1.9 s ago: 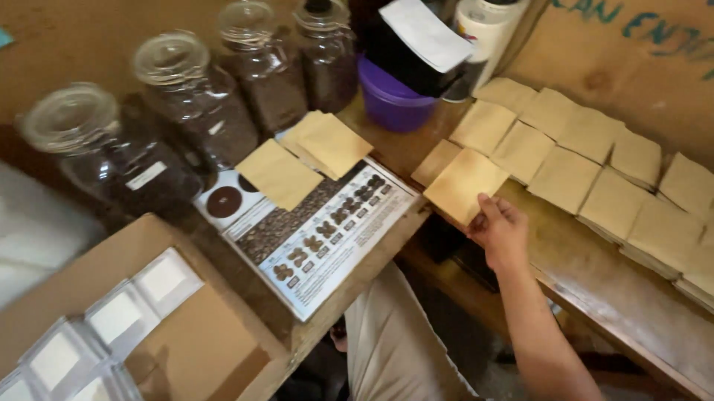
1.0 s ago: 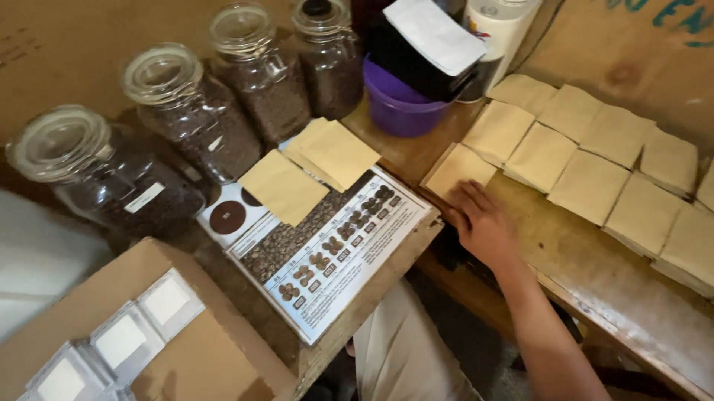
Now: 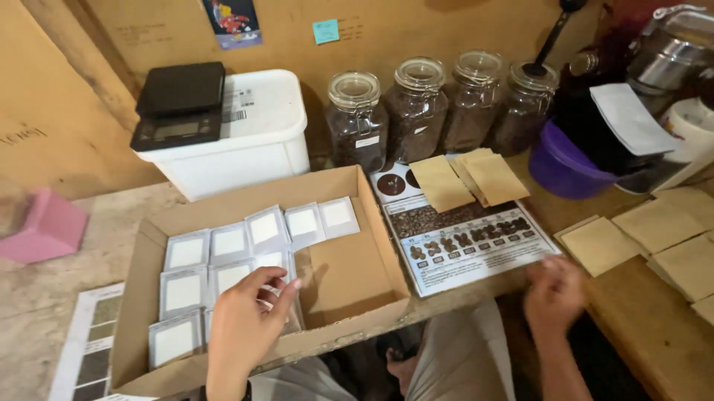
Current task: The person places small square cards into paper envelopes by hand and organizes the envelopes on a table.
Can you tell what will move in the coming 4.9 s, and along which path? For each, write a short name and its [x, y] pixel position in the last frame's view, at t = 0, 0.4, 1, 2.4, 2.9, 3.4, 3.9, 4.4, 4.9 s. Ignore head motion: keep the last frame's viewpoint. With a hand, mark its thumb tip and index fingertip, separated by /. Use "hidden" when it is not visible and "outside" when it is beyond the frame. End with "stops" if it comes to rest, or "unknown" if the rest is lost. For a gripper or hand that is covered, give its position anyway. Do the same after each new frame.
tan paper envelope: [442, 184] [442, 184] [442, 179] [439, 186] [455, 207] [435, 202] [310, 268] [307, 267] [300, 266]
right hand: [553, 265]/[547, 260] [441, 221]/[439, 197] [456, 209]/[448, 206] [474, 206]/[474, 198] [491, 206]/[491, 202] [477, 196]/[478, 193] [348, 237]/[345, 236] [328, 255]/[331, 256] [328, 267]/[313, 280]

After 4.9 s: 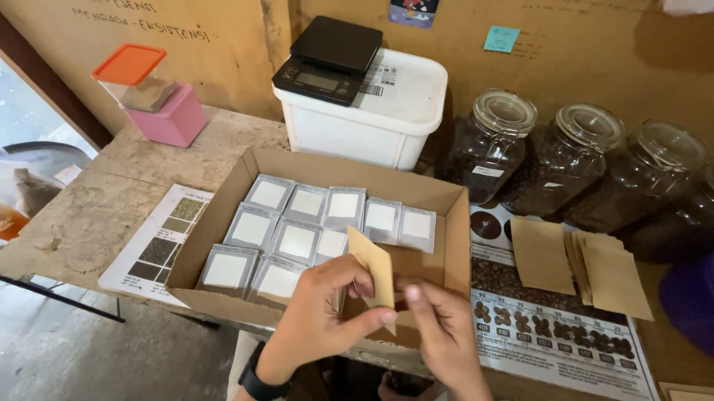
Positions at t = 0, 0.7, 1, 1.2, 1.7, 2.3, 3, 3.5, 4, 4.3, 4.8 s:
tan paper envelope: [374, 273] [356, 274] [335, 266] [324, 273] [318, 306] [241, 331] [261, 307] [278, 306] [303, 310] [306, 310] [225, 236]
left hand: [396, 313]/[371, 302] [372, 303]/[372, 316] [367, 307]/[370, 312] [363, 316]/[359, 319] [349, 341]/[347, 342] [215, 316]/[216, 254] [226, 295]/[233, 235] [251, 305]/[254, 239] [262, 318]/[255, 238] [261, 316]/[251, 233] [154, 234]/[194, 203]
right hand: [403, 291]/[379, 292] [376, 313]/[376, 290] [380, 305]/[378, 295] [376, 316]/[371, 317] [361, 328]/[359, 316] [289, 382]/[289, 360] [286, 355]/[284, 336] [282, 365]/[296, 302] [299, 375]/[324, 342] [305, 377]/[327, 338] [344, 258]/[332, 240]

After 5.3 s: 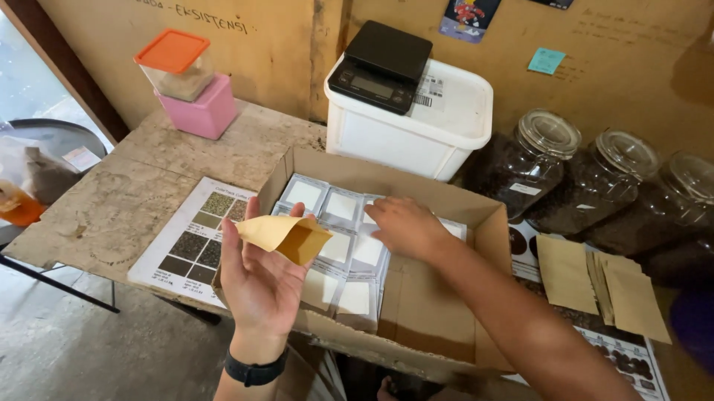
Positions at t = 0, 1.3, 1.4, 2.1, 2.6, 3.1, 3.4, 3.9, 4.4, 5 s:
tan paper envelope: [283, 236] [308, 220] [312, 219] [309, 219] [309, 222] [316, 227] [319, 231] [317, 244] [326, 228] [433, 243]
white square card with gray border: [374, 215] [412, 199] [406, 208] [377, 221] [372, 226] [359, 229] [351, 234] hidden hidden hidden
left hand: [225, 223]/[257, 200] [250, 214]/[276, 199] [254, 212]/[275, 198] [273, 215]/[275, 201] [272, 220]/[275, 204] [271, 221]/[288, 213] [272, 227]/[298, 226] [272, 232]/[302, 225] [289, 223]/[314, 224] [424, 295]/[403, 255]
right hand: [374, 235]/[375, 218] [405, 208]/[428, 200] [400, 214]/[423, 208] [377, 223]/[395, 226] [376, 230]/[382, 227] [377, 228]/[371, 222] [372, 244]/[367, 227] [351, 276]/[335, 256] [361, 245]/[345, 233] [461, 255]/[494, 186]

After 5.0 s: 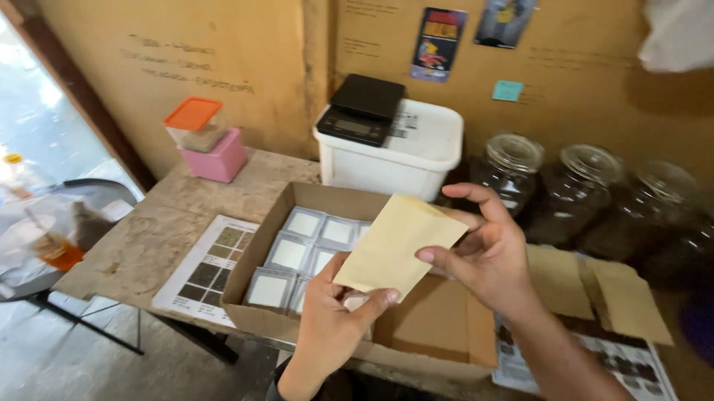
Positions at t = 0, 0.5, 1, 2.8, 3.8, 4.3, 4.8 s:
tan paper envelope: [399, 247] [456, 345] outside outside outside stops
tan paper envelope: [557, 281] [557, 281] [557, 281] [557, 281] [555, 276] [584, 300] [502, 312]
left hand: [396, 292]/[378, 261] [461, 373]/[451, 350] outside unknown
right hand: [422, 254]/[446, 196] [481, 373]/[479, 340] outside outside [555, 314]/[543, 297] [642, 317]/[635, 311] [577, 310]/[563, 301]

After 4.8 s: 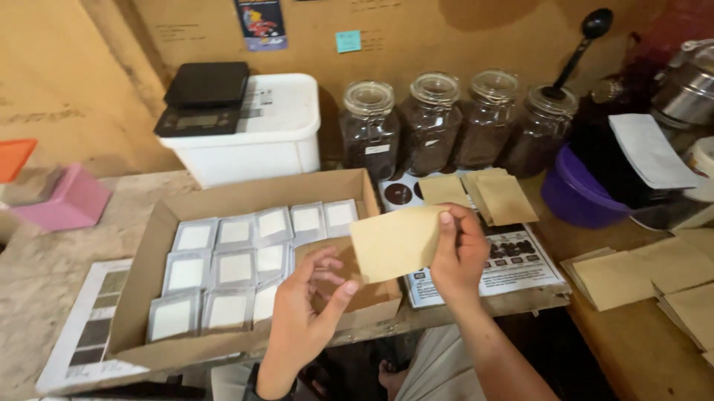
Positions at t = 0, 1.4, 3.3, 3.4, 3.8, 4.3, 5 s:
tan paper envelope: [397, 242] [312, 268] [298, 240] [310, 267] [304, 257] [306, 265] [300, 254]
left hand: [355, 284]/[338, 250] [280, 291]/[273, 278] [259, 235]/[265, 253] [262, 240]/[267, 259] [263, 252]/[267, 269] [262, 261]/[271, 266] [247, 259]/[252, 260]
right hand: [446, 216]/[437, 213] [337, 255]/[336, 259] unknown

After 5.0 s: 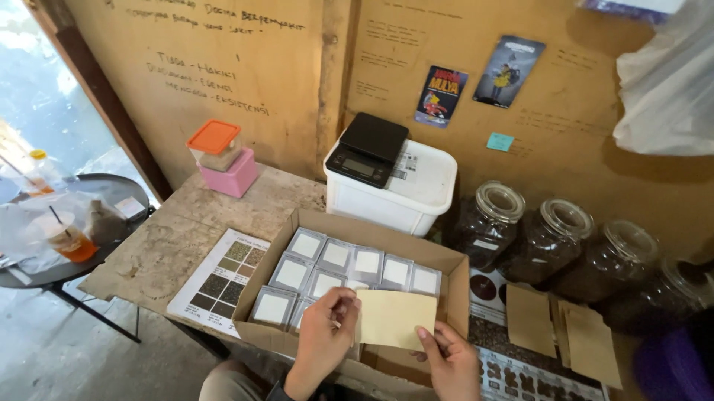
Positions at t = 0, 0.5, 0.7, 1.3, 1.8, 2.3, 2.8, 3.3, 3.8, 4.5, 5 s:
tan paper envelope: [396, 320] [394, 310] [392, 312] [390, 323] [391, 328] [385, 324] [371, 327] [371, 329] [335, 331] [339, 333] [305, 282]
left hand: [355, 303]/[357, 304] [423, 336]/[403, 334] [418, 338]/[401, 337] [409, 334]/[404, 338] [406, 339]/[403, 344] [403, 344]/[398, 350] [396, 348]/[394, 354] [390, 368]/[386, 358] [331, 325]/[323, 278] [336, 323]/[334, 281] [275, 266]/[296, 261]
right hand: [421, 330]/[417, 322] [416, 344]/[407, 330] [407, 351]/[403, 327] [407, 348]/[401, 333] [406, 347]/[398, 337] [411, 344]/[408, 334] [405, 360]/[401, 356] [395, 363]/[390, 359] [339, 374]/[347, 343] [332, 382]/[341, 356] [400, 300]/[394, 292]

